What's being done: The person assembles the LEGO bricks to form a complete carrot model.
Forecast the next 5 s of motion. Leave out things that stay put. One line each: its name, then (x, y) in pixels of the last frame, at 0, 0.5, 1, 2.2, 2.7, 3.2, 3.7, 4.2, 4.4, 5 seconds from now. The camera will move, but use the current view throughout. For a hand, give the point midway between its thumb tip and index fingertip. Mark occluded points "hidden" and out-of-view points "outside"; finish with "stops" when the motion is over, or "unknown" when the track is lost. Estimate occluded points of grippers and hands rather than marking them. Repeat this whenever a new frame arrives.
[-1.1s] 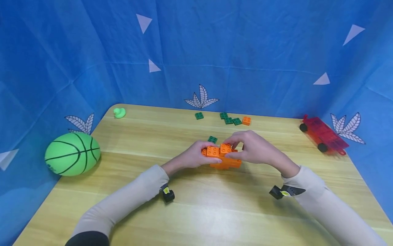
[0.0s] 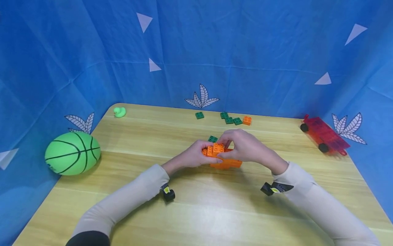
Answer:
small orange LEGO brick: (247, 120) (247, 120) (247, 120) (247, 120) (247, 121) (236, 143) (231, 149) stops
left hand: (221, 158) (221, 158) (222, 158) (222, 157) (223, 155) (220, 148) stops
right hand: (219, 153) (219, 153) (219, 154) (248, 118) (244, 122) (234, 143) (227, 151) stops

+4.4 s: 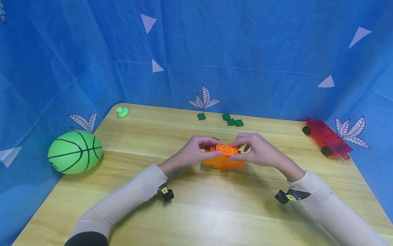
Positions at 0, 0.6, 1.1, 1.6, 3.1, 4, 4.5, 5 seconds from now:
left hand: (223, 149) (222, 148) (223, 149) (223, 149) (216, 135) (216, 139) (228, 153) (226, 156)
right hand: (229, 154) (229, 153) (230, 155) (230, 155) (230, 154) (229, 151) (242, 124) (239, 127)

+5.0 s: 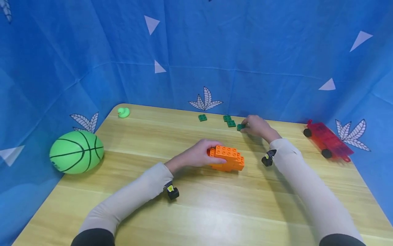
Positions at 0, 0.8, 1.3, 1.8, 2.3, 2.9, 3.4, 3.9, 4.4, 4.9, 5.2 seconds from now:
green LEGO plate: (241, 127) (240, 149) (238, 152) (238, 152) (238, 152) (238, 152) (237, 153) (236, 159) (236, 155) stops
green LEGO plate: (231, 124) (231, 124) (231, 124) (231, 124) (231, 124) (231, 124) (232, 126) (227, 144) (224, 155) stops
left hand: (228, 157) (228, 157) (227, 157) (227, 157) (227, 157) (227, 157) (226, 158) (224, 164) stops
right hand: (241, 128) (237, 152) (235, 153) (235, 153) (238, 133) (231, 127) (232, 127) (227, 147) (224, 157) stops

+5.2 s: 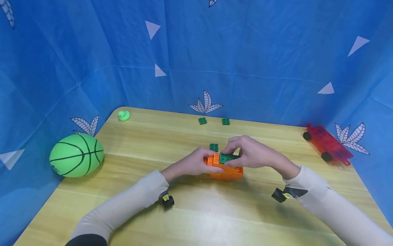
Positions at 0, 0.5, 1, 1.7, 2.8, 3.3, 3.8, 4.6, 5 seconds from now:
green LEGO plate: (214, 147) (214, 147) (214, 147) (211, 144) (213, 155) stops
green LEGO plate: (225, 122) (225, 122) (225, 122) (225, 122) (225, 122) (225, 122) (225, 122) (227, 123) (235, 132)
left hand: (224, 167) (224, 167) (218, 139) (216, 146) (219, 159) (221, 159) (224, 162) (223, 162) (226, 158)
right hand: (223, 161) (224, 160) (227, 159) (226, 160) (226, 161) (225, 161) (233, 130) (225, 124) (233, 133)

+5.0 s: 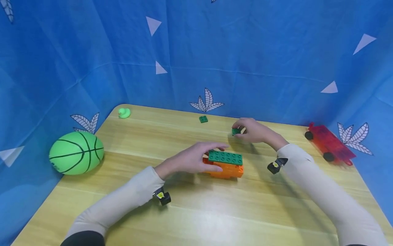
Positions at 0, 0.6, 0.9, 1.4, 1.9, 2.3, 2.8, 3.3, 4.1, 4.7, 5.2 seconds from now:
green LEGO plate: (236, 131) (245, 151) (244, 156) (243, 157) (244, 157) (243, 157) (244, 157) (245, 159) stops
green LEGO plate: (203, 119) (203, 119) (203, 119) (203, 119) (203, 119) (203, 119) (204, 120) (204, 121) (208, 139) (211, 151) (210, 153)
left hand: (227, 158) (231, 162) (230, 162) (230, 163) (230, 162) (230, 163) (221, 129) (208, 120) (212, 140) (215, 154) (214, 155)
right hand: (234, 132) (243, 154) (241, 157) (240, 159) (240, 159) (240, 159) (232, 158) (225, 161) (224, 161) stops

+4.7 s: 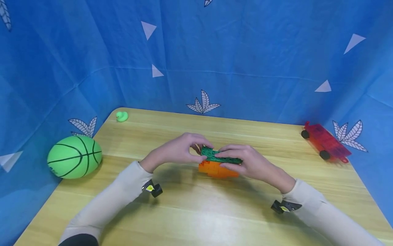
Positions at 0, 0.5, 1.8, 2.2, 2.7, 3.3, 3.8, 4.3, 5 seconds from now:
orange LEGO carrot assembly: (219, 167) (219, 167) (219, 167) (219, 167) (219, 167) (219, 167) (219, 167) (219, 164) (219, 155)
green LEGO plate: hidden hidden (230, 157) (230, 157) (230, 157) (230, 157) (230, 157) (231, 153) (230, 138)
green LEGO plate: (222, 160) (222, 160) (222, 160) (222, 160) (222, 160) (222, 160) (222, 160) (222, 152) (220, 137)
green LEGO plate: (212, 158) (212, 158) (212, 158) (212, 158) (212, 158) (212, 158) (212, 158) (214, 151) (211, 136)
green LEGO plate: (238, 161) (238, 161) (238, 161) (238, 161) (238, 161) (238, 161) (238, 161) (239, 153) (236, 136)
green LEGO plate: (207, 152) (206, 153) (206, 154) (205, 155) (205, 155) (205, 155) (205, 155) (206, 147) (205, 133)
left hand: (211, 154) (210, 155) (213, 158) (215, 160) (216, 160) (218, 161) (208, 164) (206, 163) (209, 149)
right hand: (219, 162) (219, 162) (225, 161) (235, 163) (234, 163) (229, 162) (238, 160) (233, 166) (232, 156)

